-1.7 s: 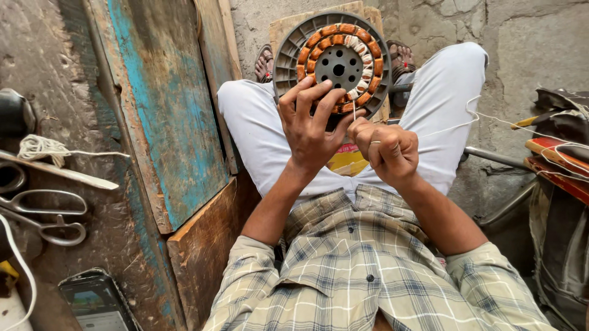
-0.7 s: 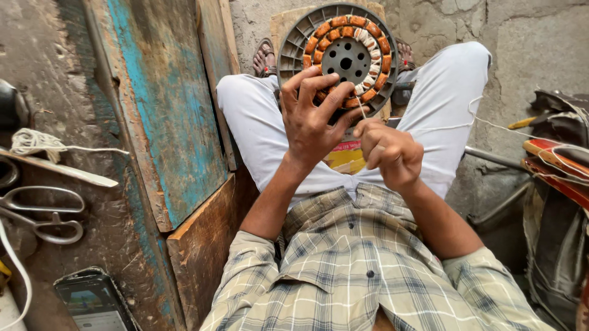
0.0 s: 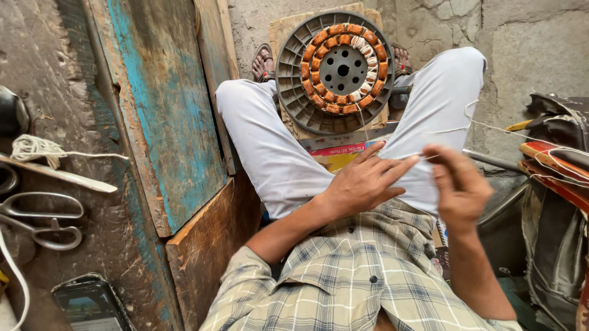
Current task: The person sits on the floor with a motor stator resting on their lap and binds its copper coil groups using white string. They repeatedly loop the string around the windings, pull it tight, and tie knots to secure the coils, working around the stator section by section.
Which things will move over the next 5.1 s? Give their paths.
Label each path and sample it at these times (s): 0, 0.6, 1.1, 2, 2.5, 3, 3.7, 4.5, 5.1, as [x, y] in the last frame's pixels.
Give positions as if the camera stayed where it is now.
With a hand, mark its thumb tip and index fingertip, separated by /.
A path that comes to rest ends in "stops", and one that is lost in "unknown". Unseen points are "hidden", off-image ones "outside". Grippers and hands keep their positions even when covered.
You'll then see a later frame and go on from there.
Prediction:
white binding string: [419, 157] [349, 144] [393, 138] [391, 149] [354, 97] [343, 108] [335, 111] [335, 109] [329, 96]
left hand: [404, 193]/[416, 157] [352, 220]/[330, 214] [306, 156]/[297, 146] [349, 180]/[340, 133] [224, 104]/[211, 97] [252, 123]/[268, 125] [253, 129]/[272, 134] [215, 135]/[232, 138] [378, 178]/[387, 165]
right hand: [437, 163]/[438, 149] [502, 145]/[504, 105] [536, 141]/[513, 122] [392, 212]/[366, 154] [576, 94]/[568, 59] [475, 107]/[454, 97] [508, 91]/[482, 93] [567, 101]/[540, 85] [383, 203]/[381, 193]

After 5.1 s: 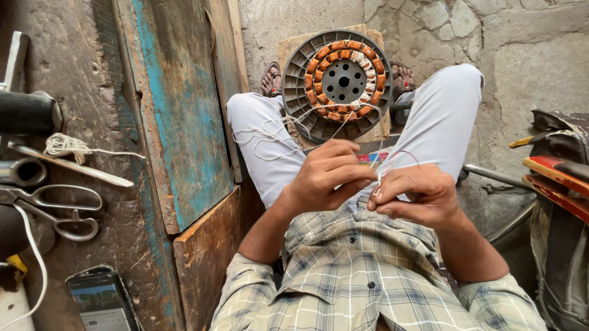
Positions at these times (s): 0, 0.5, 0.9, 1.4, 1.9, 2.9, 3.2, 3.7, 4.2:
white binding string: [331, 107] [331, 106] [328, 105] [333, 105] [320, 107] [307, 147] [335, 142] [282, 125] [286, 122]
left hand: [378, 185]/[386, 172] [367, 185]/[379, 165] [350, 175]/[351, 162] [369, 177]/[366, 162] [375, 150]/[371, 128] [324, 187]/[327, 178] [338, 160]/[332, 140] [370, 160]/[363, 140] [357, 159]/[366, 153]
right hand: [383, 210]/[382, 200] [380, 190]/[377, 183] [388, 186]/[390, 174] [361, 175]/[364, 159] [405, 153]/[418, 147] [454, 131]/[456, 131] [377, 154]/[381, 151] [378, 151]/[383, 150] [381, 150]/[385, 152]

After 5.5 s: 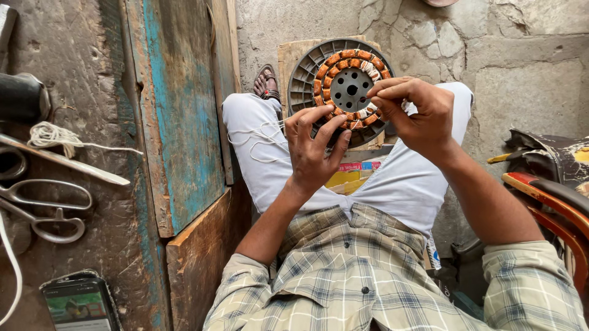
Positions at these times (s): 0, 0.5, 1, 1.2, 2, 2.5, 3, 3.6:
white binding string: [262, 138] [263, 139] [262, 139] [262, 138] [341, 158] [330, 157] [372, 120] [400, 143]
left hand: [348, 131]/[343, 117] [348, 130]/[343, 116] [353, 133]/[345, 117] [364, 130]/[359, 117] [375, 188]/[379, 174] [361, 199]/[370, 189] [321, 156]/[336, 157] [330, 148]/[340, 149]
right hand: [377, 98]/[384, 98] [361, 90]/[362, 85] [361, 92]/[359, 83] [359, 95]/[356, 86] [343, 252]/[330, 229] [381, 198]/[380, 175] unknown

